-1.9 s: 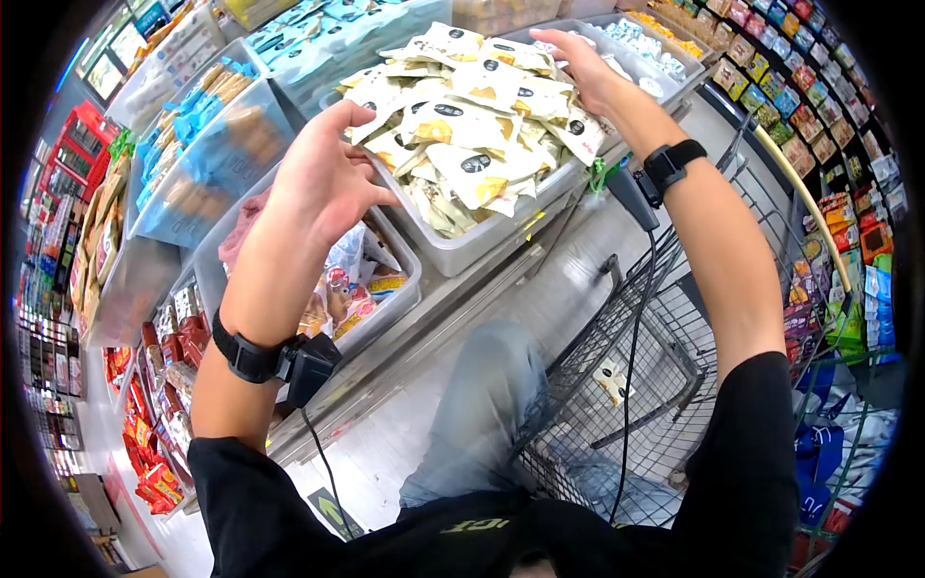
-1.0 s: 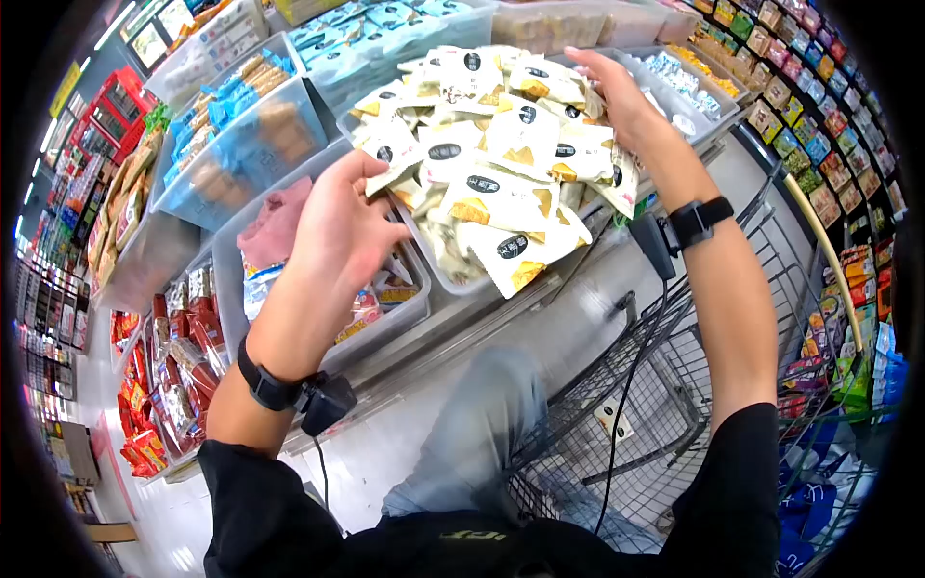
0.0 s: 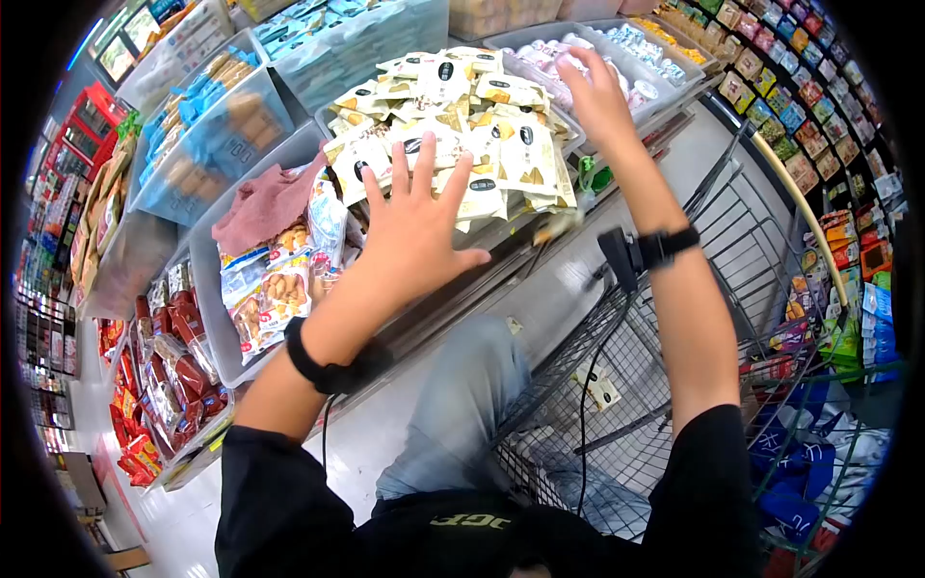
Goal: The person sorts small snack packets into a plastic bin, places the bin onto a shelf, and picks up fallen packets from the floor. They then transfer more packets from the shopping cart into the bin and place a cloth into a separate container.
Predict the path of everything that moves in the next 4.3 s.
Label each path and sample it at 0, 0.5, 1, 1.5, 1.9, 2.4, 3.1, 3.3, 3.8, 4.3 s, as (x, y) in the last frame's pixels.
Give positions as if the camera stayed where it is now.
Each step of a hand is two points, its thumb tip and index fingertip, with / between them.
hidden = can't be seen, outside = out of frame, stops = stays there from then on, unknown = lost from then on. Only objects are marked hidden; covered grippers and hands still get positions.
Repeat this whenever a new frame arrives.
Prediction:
gray wire shopping cart: (658, 354) (658, 354) (658, 354) (669, 350) (677, 327) (678, 322) (684, 317) (685, 307) (704, 295) (693, 309)
left hand: (472, 229)/(462, 143) (482, 205)/(457, 141) (477, 241)/(458, 157) (462, 210)/(465, 163) (448, 149)/(424, 95) (333, 18)/(312, 22) (426, 155)/(425, 120) (484, 395)/(495, 361) (461, 380)/(456, 375) (492, 361)/(484, 349)
right hand: (554, 60)/(568, 51) (501, 215)/(539, 161) (518, 503)/(549, 454) (550, 487)/(557, 474) (574, 463)/(582, 454) (575, 465)/(581, 456) (603, 439)/(610, 431) (631, 424)/(638, 417) (674, 408)/(686, 406) (703, 393)/(702, 382)

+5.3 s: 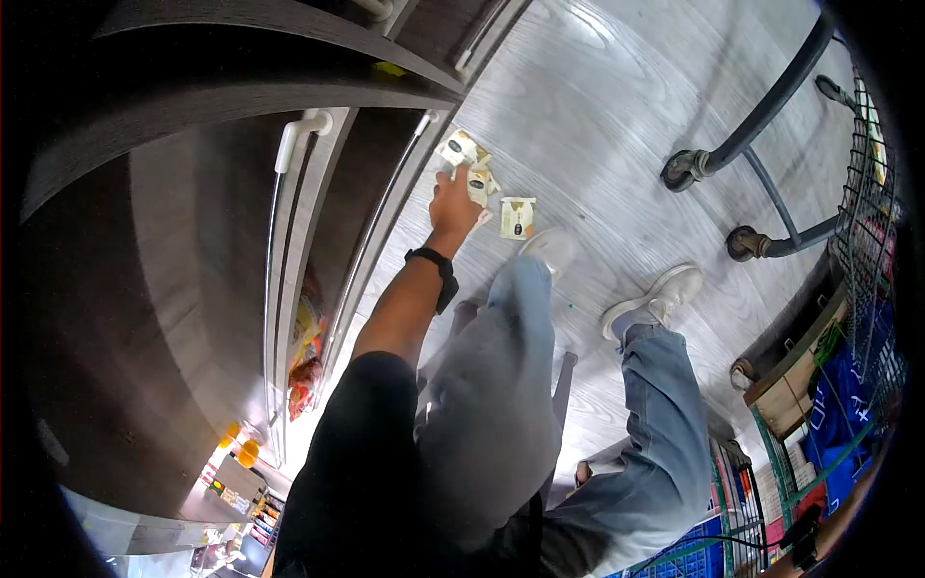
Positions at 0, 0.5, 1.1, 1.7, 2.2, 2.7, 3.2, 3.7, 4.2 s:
gray wire shopping cart: (864, 173) (867, 182) (874, 187) (873, 188) (872, 193) (871, 193) (872, 191) (875, 198) hidden
bunch of cream snack packets: (471, 168) (495, 158) (518, 221) (531, 221) (522, 226) (497, 209) (494, 259) (490, 267) (423, 396)
left hand: (473, 200)/(464, 161) (490, 179)/(483, 141) (499, 244)/(514, 217) (512, 246)/(535, 203) (528, 229)/(514, 212) (491, 213)/(491, 195) (478, 293)/(485, 277) (478, 284)/(484, 274) (404, 370)/(416, 354)

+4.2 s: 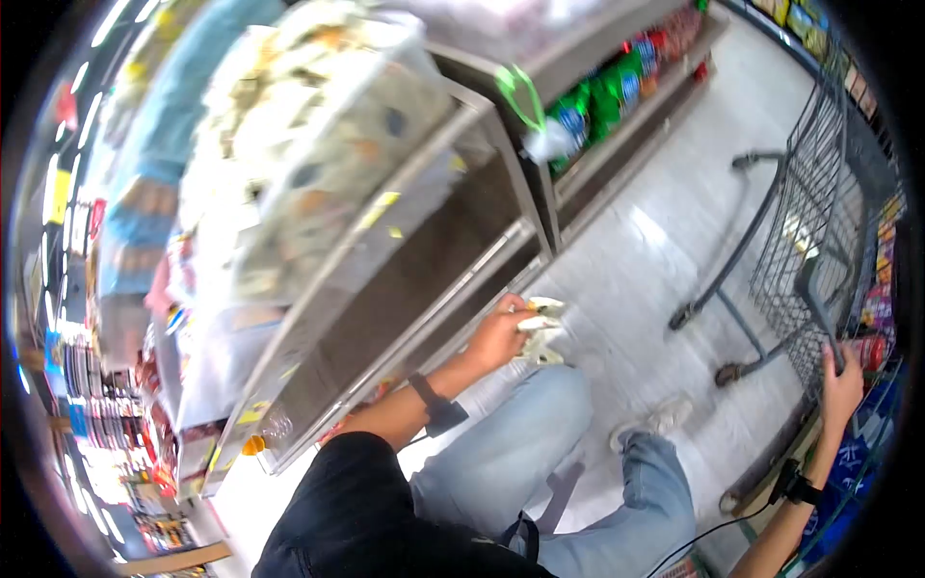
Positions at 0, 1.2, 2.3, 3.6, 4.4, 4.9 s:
gray wire shopping cart: (824, 217) (833, 256) (807, 262) (830, 486) (799, 472) (802, 449)
cream snack packet with black oval label: (793, 228) (793, 228) (793, 228) (793, 228) (793, 228) (718, 355)
left hand: (526, 329)/(540, 314) (530, 359)/(525, 355) (549, 364)/(546, 361) (205, 110)/(182, 89) (741, 403)/(773, 386) (750, 395)/(750, 385)
right hand: (831, 346)/(845, 344) (823, 360)/(838, 361) (832, 381)/(836, 375) (681, 561)/(703, 555) outside/(631, 570) outside/(624, 568)

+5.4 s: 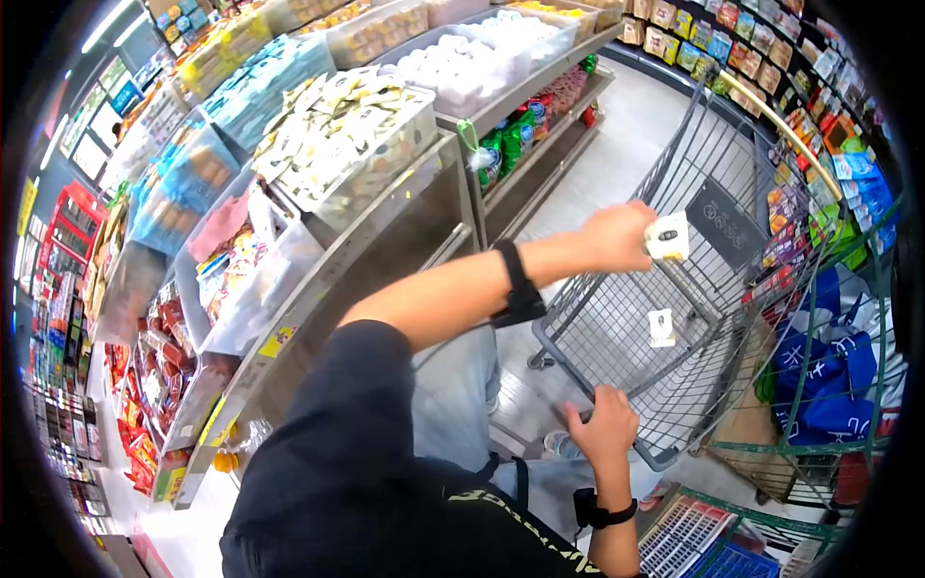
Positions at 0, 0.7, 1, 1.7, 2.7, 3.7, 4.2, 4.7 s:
gray wire shopping cart: (672, 289) (670, 293) (666, 297) (678, 309) (662, 313) (670, 307) (675, 299) (680, 302)
pink cloth: (221, 227) (221, 227) (221, 227) (221, 227) (221, 227) (212, 194) (194, 180) (113, 200)
left hand: (648, 258)/(653, 231) (386, 100)/(359, 74) (631, 225)/(627, 208) (645, 338)/(657, 327) (282, 157)/(264, 138) (177, 146)/(172, 126) (150, 129)/(149, 117) (77, 169)/(77, 144)
right hand: (571, 403)/(595, 398) (562, 403)/(585, 399) (562, 402)/(584, 396) (553, 413)/(574, 404) (569, 398)/(595, 396) stops

